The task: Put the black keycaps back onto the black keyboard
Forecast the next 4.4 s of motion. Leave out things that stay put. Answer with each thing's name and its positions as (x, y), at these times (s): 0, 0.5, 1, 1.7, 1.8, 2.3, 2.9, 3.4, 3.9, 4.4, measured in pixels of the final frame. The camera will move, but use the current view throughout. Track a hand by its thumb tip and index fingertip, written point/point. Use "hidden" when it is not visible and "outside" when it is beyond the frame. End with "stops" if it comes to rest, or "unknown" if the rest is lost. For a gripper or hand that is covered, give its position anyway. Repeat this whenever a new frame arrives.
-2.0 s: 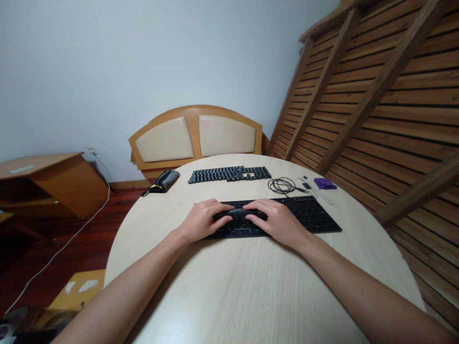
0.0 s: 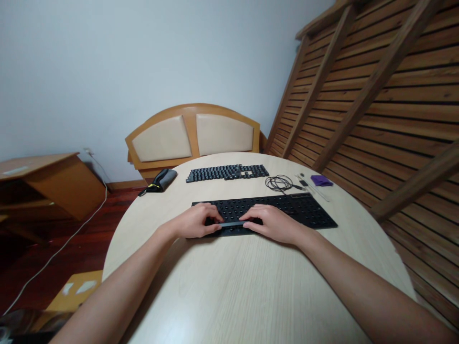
left hand: (221, 227)/(225, 227) (221, 226)/(224, 226) (220, 229)/(223, 226) (221, 233)/(223, 226) (221, 233)/(222, 226) (221, 234)/(222, 227) stops

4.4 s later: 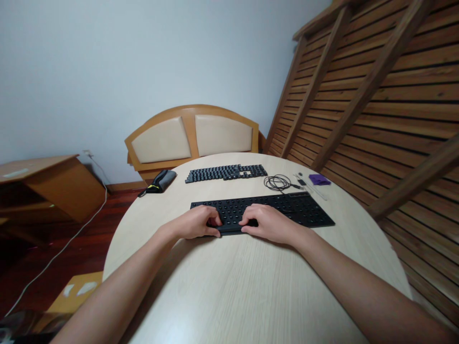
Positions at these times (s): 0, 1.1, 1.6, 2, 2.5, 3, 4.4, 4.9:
small black keycap: hidden hidden hidden hidden hidden (227, 182) (242, 217) (242, 221)
left hand: (221, 237)/(219, 230) (217, 226)/(216, 227) (219, 222)/(221, 221) (230, 231)/(232, 208) (232, 236)/(233, 209) (228, 238)/(231, 211) (240, 218)/(242, 217) (238, 221)/(240, 222)
right hand: (243, 230)/(242, 228) (246, 222)/(242, 224) (244, 224)/(243, 227) (242, 202)/(239, 201) (229, 186)/(227, 180) (226, 185)/(227, 180) (245, 219)/(241, 218) (244, 221)/(241, 221)

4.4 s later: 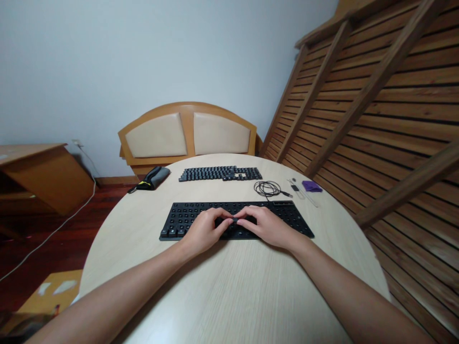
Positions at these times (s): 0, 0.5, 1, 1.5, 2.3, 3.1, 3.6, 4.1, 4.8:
small black keycap: (235, 220) (234, 224) (233, 226) (233, 229) (234, 231) stops
left hand: (232, 220)/(234, 220) (230, 223)/(232, 225) (229, 226)/(231, 227) (230, 229)/(231, 227) (231, 233)/(232, 229) (230, 230)/(232, 229) (230, 230)/(231, 230) (230, 232)/(231, 231) (229, 234)/(230, 230)
right hand: (238, 222)/(233, 221) (236, 224)/(233, 224) (236, 226)/(234, 226) (237, 230)/(233, 228) stops

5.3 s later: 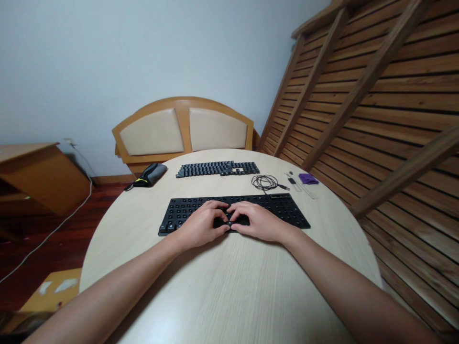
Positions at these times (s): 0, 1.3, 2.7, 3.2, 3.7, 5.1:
small black keycap: hidden hidden hidden (223, 176) (234, 193) (234, 218)
right hand: (232, 227)/(232, 225) (232, 227)/(231, 225) (225, 183)/(224, 174) (222, 181)/(223, 175) (236, 195)/(233, 193) (239, 219)/(235, 218)

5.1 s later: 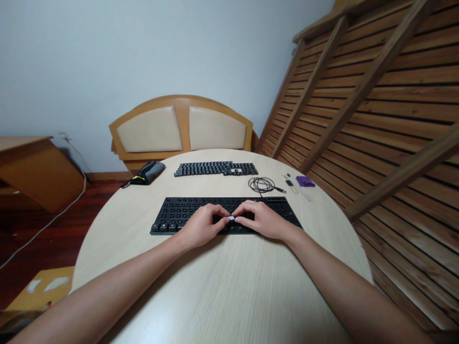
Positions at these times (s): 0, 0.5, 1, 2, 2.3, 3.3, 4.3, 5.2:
left hand: (228, 219)/(231, 220) (229, 225)/(231, 223) (228, 227)/(231, 225) stops
right hand: (236, 219)/(233, 219) (238, 226)/(235, 224) (239, 228)/(235, 226) (236, 229)/(234, 226) stops

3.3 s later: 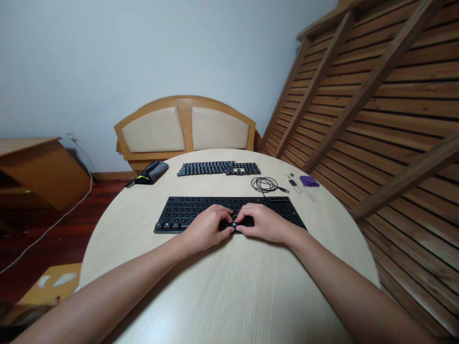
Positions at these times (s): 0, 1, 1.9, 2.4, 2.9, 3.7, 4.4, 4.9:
small black keycap: hidden hidden hidden hidden hidden hidden (228, 177) (240, 199)
right hand: (238, 228)/(237, 227) (238, 228)/(237, 226) (237, 228)/(236, 226) (238, 228)/(236, 225) (238, 229)/(235, 225) (234, 189)/(232, 181) (228, 180)/(229, 177) (243, 201)/(239, 199)

